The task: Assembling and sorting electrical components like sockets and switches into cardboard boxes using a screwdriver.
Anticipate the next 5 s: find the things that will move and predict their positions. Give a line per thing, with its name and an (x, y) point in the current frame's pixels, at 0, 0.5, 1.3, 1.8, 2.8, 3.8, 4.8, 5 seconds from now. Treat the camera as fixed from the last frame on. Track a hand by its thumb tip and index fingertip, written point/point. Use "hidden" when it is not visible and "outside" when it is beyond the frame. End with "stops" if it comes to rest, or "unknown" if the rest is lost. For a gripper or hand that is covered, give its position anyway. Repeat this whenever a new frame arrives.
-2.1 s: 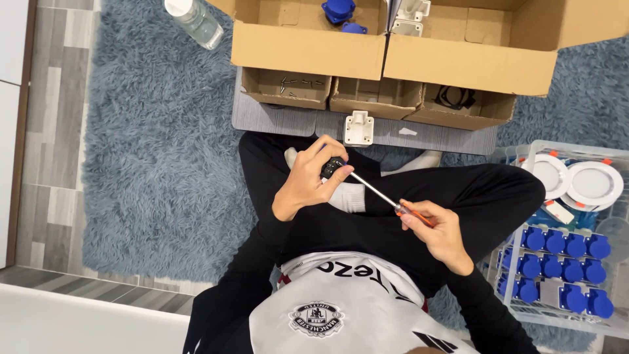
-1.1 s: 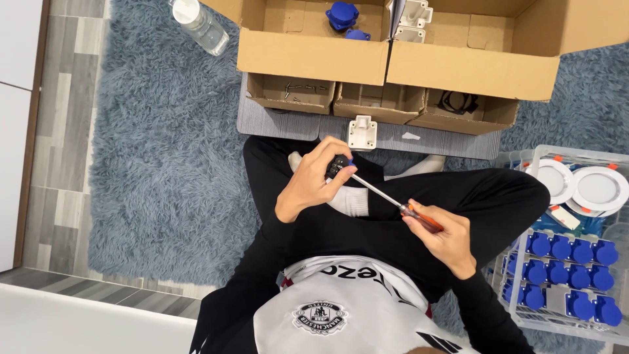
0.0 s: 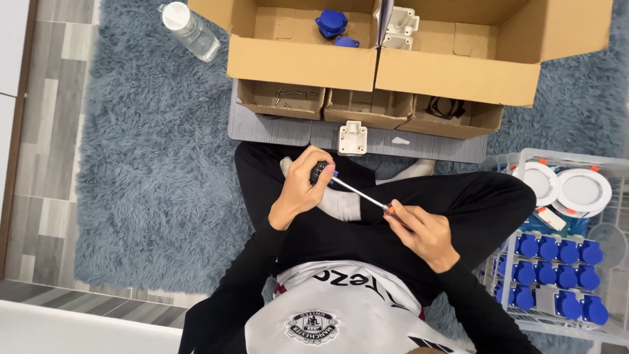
orange-handled screwdriver: (379, 205) (375, 205) (375, 207) (381, 206) (375, 214) (364, 217) (349, 197) (357, 190)
blue lidded socket with black back: (322, 173) (320, 171) (320, 169) (326, 170) (326, 171) (322, 168) (339, 183) (344, 190)
left hand: (333, 164)/(335, 166) (330, 157)/(332, 164) (331, 155)/(331, 161) (340, 160)/(335, 164) (343, 160)/(337, 167) (341, 160)/(329, 165) (340, 170)/(347, 173) (338, 170)/(354, 179)
right hand: (390, 214)/(393, 202) (387, 214)/(389, 203) (388, 219)/(390, 209) (395, 215)/(398, 206) (388, 223)/(383, 221) (378, 219)/(368, 231) (349, 214)/(351, 199) (356, 204)/(361, 183)

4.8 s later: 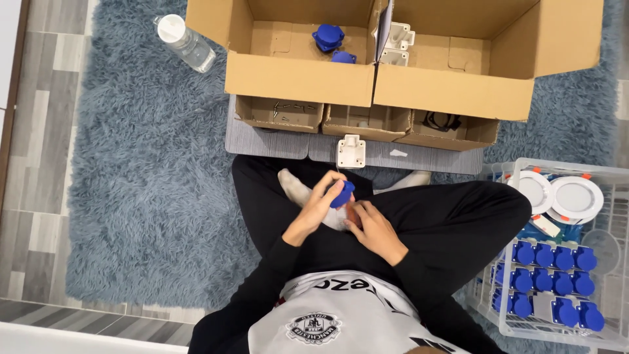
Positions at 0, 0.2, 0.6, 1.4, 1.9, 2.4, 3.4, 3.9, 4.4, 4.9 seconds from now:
orange-handled screwdriver: (351, 207) (356, 195) stops
blue lidded socket with black back: (341, 194) (346, 200) (358, 212) (359, 218) (364, 215) (367, 209) stops
left hand: (341, 181)/(348, 183) (339, 180)/(356, 189) (357, 192)/(372, 203) (352, 192)/(366, 220) (359, 196)/(376, 204) (376, 222)/(376, 195) (372, 225)/(368, 188) (373, 223)/(375, 199) (365, 213)/(367, 193) (373, 226)/(372, 199)
right hand: (350, 223)/(352, 208) (358, 214)/(363, 193) (351, 223)/(363, 193) (391, 209)/(374, 210) (354, 229)/(372, 202) (381, 213)/(379, 194) (374, 218)/(380, 195) (384, 212)/(385, 190) (377, 217)/(376, 210) (379, 215)/(377, 201)

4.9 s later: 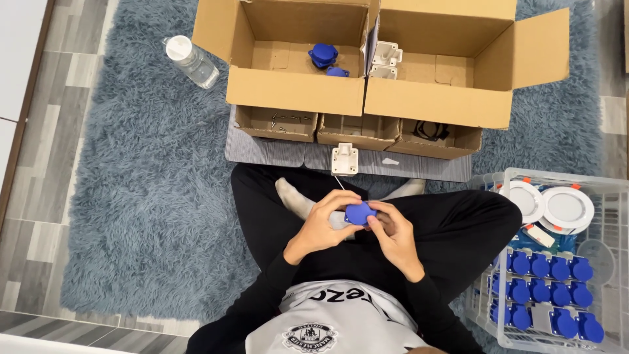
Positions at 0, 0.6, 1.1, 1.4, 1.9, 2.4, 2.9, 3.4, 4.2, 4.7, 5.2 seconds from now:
blue lidded socket with black back: (359, 213) (354, 203) (279, 81) hidden hidden hidden hidden hidden hidden (286, 69) (286, 69)
white plastic socket housing: (344, 159) (344, 159) (344, 159) (344, 159) (344, 159) (338, 165) (344, 177) (348, 182) (350, 179) (345, 179) (345, 176)
small white wipe scrap: (390, 161) (390, 161) (390, 161) (390, 161) (390, 161) (381, 177) (365, 178) (354, 171) hidden hidden hidden
left hand: (363, 227)/(362, 200) (355, 214)/(357, 196) (287, 97)/(284, 80) (271, 88)/(261, 82) (320, 172)/(307, 149) (346, 175)/(318, 147) (349, 186)/(320, 157) (350, 186)/(332, 157) (348, 179)/(336, 157) (350, 175)/(339, 156) (351, 175)/(339, 156)
right hand: (369, 217)/(367, 204) (372, 215)/(369, 210) (377, 212)/(377, 199) (376, 212)/(378, 199) (371, 182)/(371, 168) (368, 174)/(366, 172) (351, 171)/(350, 164) (342, 163)/(339, 155) stops

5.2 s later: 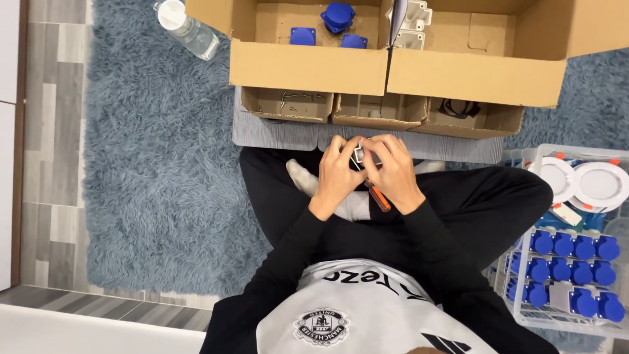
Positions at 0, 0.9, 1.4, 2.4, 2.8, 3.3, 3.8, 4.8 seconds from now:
small white wipe scrap: hidden (396, 144) (388, 146) (379, 153) (378, 153) (379, 155) (374, 153) hidden
right hand: (367, 147)/(362, 142) (396, 143)/(396, 140) (390, 152)/(389, 147) (381, 156)/(380, 152) (381, 158)/(380, 155) (381, 159)/(379, 155) (376, 157)/(376, 153) (367, 147)/(365, 144)

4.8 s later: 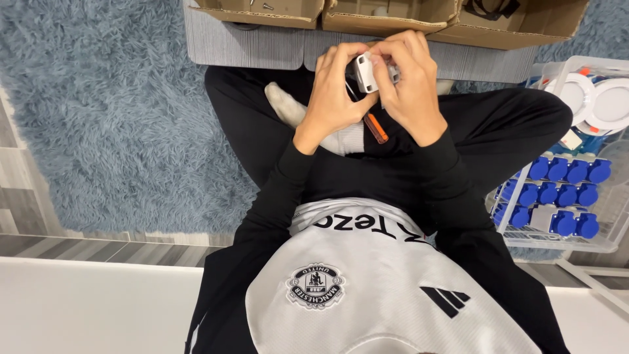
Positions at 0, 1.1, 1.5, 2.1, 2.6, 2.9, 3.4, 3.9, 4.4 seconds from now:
white plastic socket housing: (374, 72) (373, 70) (374, 67) (374, 68) (376, 76) (368, 92) (375, 110) (371, 116) (372, 115)
left hand: (375, 92)/(366, 51) (374, 91)/(366, 48) (382, 91)/(368, 44) (378, 89)/(367, 44) (386, 100)/(380, 47) (381, 98)/(380, 49) (379, 127)/(374, 84) (356, 124)/(360, 88) (367, 142)/(370, 95)
right hand: (375, 58)/(372, 54) (378, 57)/(376, 52) (378, 45)/(376, 43) (377, 47)/(374, 47) (399, 59)/(394, 55) (421, 53)/(420, 45) (407, 87)/(396, 70) (367, 140)/(371, 101) (386, 122)/(383, 93)

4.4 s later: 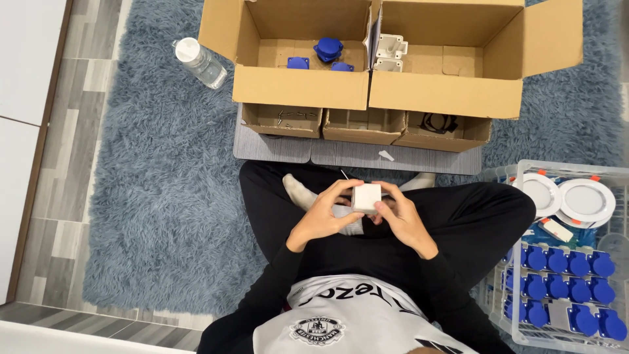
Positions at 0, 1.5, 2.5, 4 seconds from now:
left hand: (363, 217)/(362, 182) (361, 223)/(356, 181) (351, 199)/(359, 188) (354, 204)/(359, 185)
right hand: (379, 204)/(375, 183) (366, 214)/(371, 185) (363, 220)/(364, 193) (364, 225)/(367, 188)

